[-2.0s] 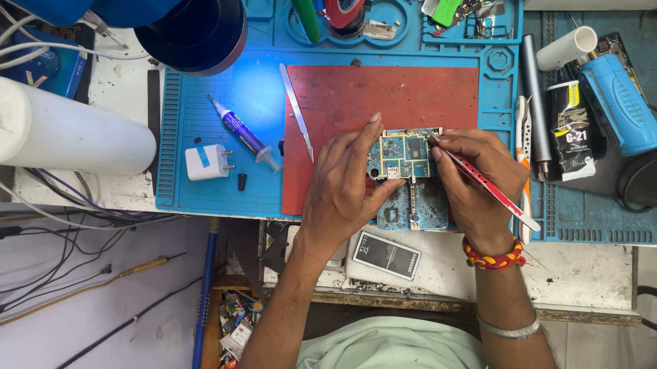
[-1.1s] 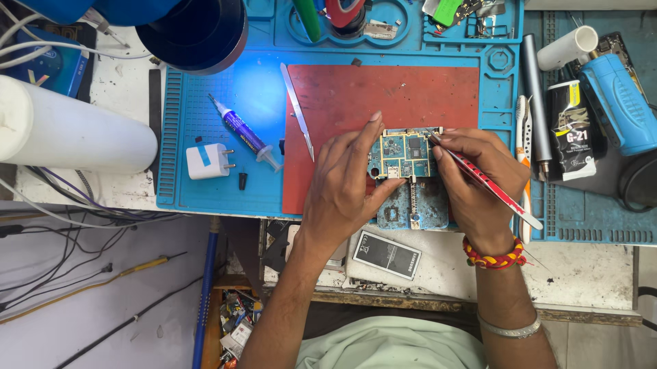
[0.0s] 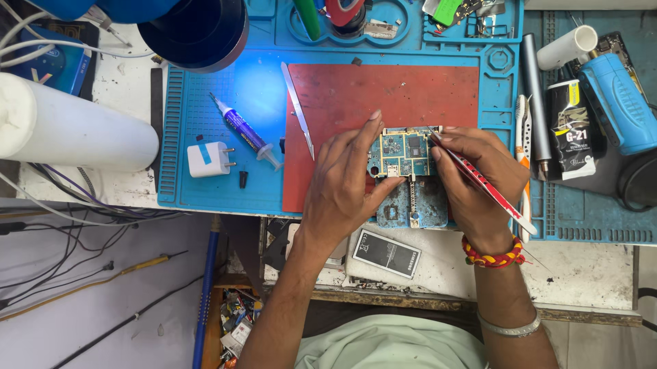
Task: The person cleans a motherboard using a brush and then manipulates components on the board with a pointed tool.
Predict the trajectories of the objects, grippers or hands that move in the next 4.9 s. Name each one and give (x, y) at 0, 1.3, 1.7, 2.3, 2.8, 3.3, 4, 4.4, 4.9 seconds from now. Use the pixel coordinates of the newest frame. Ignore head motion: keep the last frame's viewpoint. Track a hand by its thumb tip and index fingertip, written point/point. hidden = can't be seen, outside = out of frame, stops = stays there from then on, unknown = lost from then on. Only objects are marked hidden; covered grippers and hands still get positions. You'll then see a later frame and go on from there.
red and silver tweezers: (485, 184) (459, 192) (458, 192) (458, 192) (459, 189) (458, 189) (460, 190) (460, 192) (475, 191)
right hand: (437, 147)/(446, 140) (413, 169)/(413, 152) (414, 169)/(414, 154) (411, 168)/(412, 151) (413, 166)/(414, 149) (413, 166)/(414, 149) (411, 167)/(414, 148) (410, 170)/(411, 148) (429, 158)/(435, 145)

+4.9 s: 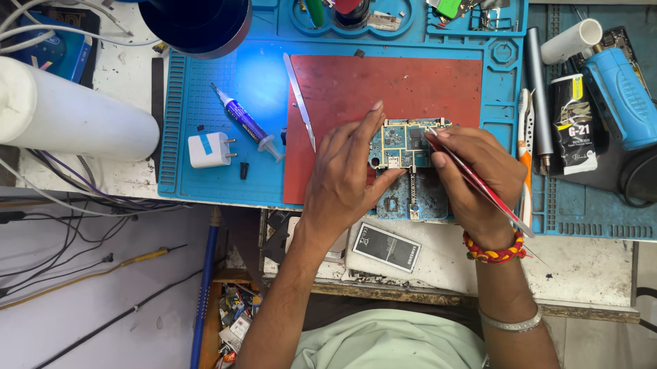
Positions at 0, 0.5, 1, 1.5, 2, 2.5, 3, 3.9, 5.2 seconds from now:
red and silver tweezers: (479, 184) (488, 191) (483, 198) (474, 200) (474, 201) (477, 202) (479, 200) (483, 204) (481, 139)
right hand: (433, 152)/(439, 138) (433, 156)/(445, 146) (426, 168)/(428, 162) (428, 172)/(425, 166) (429, 172)/(426, 168) (431, 172)/(427, 168) (431, 170)/(428, 167) (434, 168)/(436, 164) (476, 161)/(493, 157)

